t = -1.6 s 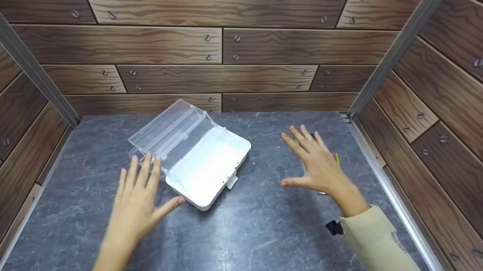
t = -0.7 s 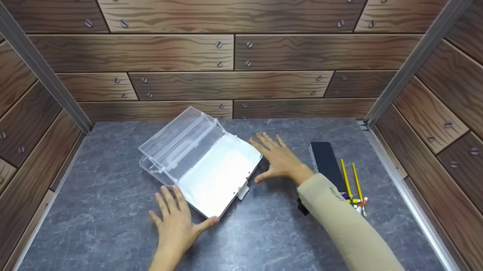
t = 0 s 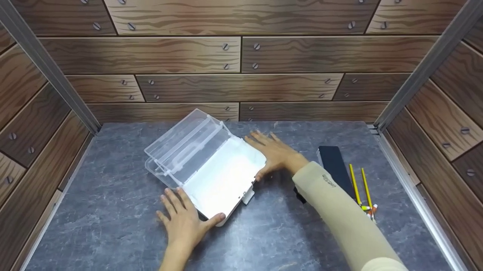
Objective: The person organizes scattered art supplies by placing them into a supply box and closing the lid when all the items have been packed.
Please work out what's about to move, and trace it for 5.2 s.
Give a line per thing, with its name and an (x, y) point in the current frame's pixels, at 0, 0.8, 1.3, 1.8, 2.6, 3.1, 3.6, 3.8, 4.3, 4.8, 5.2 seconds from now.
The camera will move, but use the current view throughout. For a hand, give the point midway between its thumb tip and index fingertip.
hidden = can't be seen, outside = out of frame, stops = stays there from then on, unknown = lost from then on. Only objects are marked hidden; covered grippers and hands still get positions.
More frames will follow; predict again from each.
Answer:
white supply box with clear lid and trays: (211, 166) (211, 165) (216, 165) (225, 165) (239, 173) (248, 177) (252, 179) (254, 179) (260, 178) stops
left hand: (210, 203) (211, 206) (211, 199) (215, 198) (223, 202) (228, 205) (229, 205) (229, 204) (235, 202) stops
right hand: (258, 162) (257, 165) (263, 171) (272, 177) (284, 193) (293, 203) (299, 202) (299, 203) (304, 203) (309, 194) (320, 179)

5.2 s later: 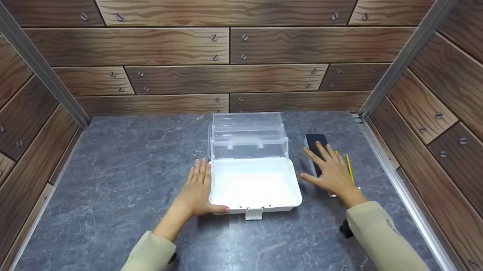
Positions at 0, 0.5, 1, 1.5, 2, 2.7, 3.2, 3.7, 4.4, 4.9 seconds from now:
black smartphone: (319, 154) (319, 154) (319, 154) (320, 155) (320, 155) (320, 154) (315, 147) (307, 144) (277, 162) (259, 180)
right hand: (308, 165) (312, 159) (312, 160) (313, 160) (314, 160) (317, 159) (314, 156) (310, 157) (286, 178) (275, 194)

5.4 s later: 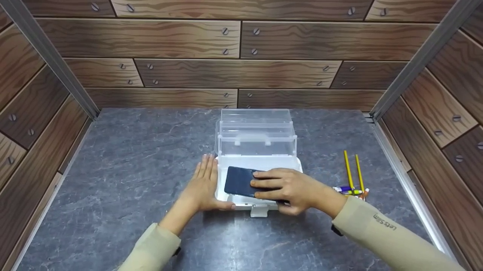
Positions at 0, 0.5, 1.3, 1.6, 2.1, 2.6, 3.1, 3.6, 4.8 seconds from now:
right hand: (272, 201) (270, 202) (264, 199) (263, 199) (265, 198) (275, 192) (305, 171) (342, 153) (370, 163)

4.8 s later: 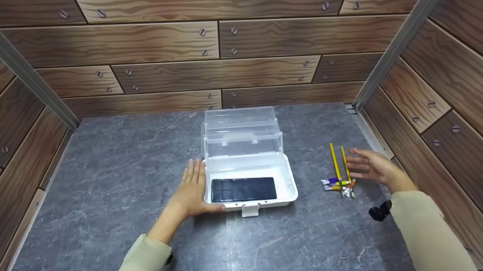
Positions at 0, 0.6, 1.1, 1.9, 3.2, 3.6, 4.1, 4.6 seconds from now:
yellow paintbrush: (348, 171) (348, 171) (348, 171) (348, 170) (340, 155) (322, 149) (303, 141) (290, 134)
right hand: (355, 153) (352, 154) (354, 158) (345, 162) (338, 150) (320, 141) (301, 134) (288, 127)

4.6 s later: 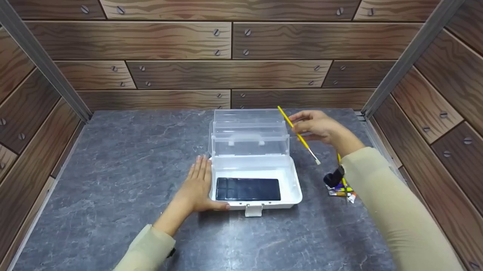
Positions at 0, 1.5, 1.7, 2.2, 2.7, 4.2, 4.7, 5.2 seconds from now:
yellow paintbrush: (299, 135) (269, 122) (267, 123) (258, 123) (254, 126) (249, 139) stops
right hand: (296, 130) (266, 122) (263, 122) (255, 123) (252, 128) (251, 138) (256, 130) (301, 138)

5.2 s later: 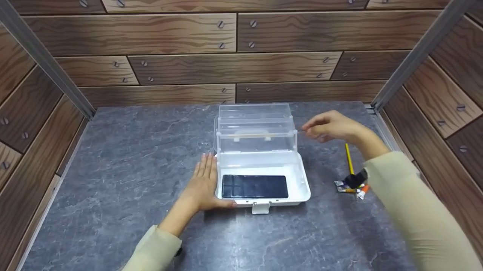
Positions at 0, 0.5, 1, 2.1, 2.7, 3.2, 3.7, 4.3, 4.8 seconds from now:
yellow paintbrush: (352, 167) (352, 167) (352, 167) (352, 167) (359, 172) (359, 172) (359, 175) (359, 171) (354, 162)
right hand: (310, 135) (347, 148) (354, 157) (354, 162) (350, 165) (352, 166) (351, 165) (346, 158) (338, 149)

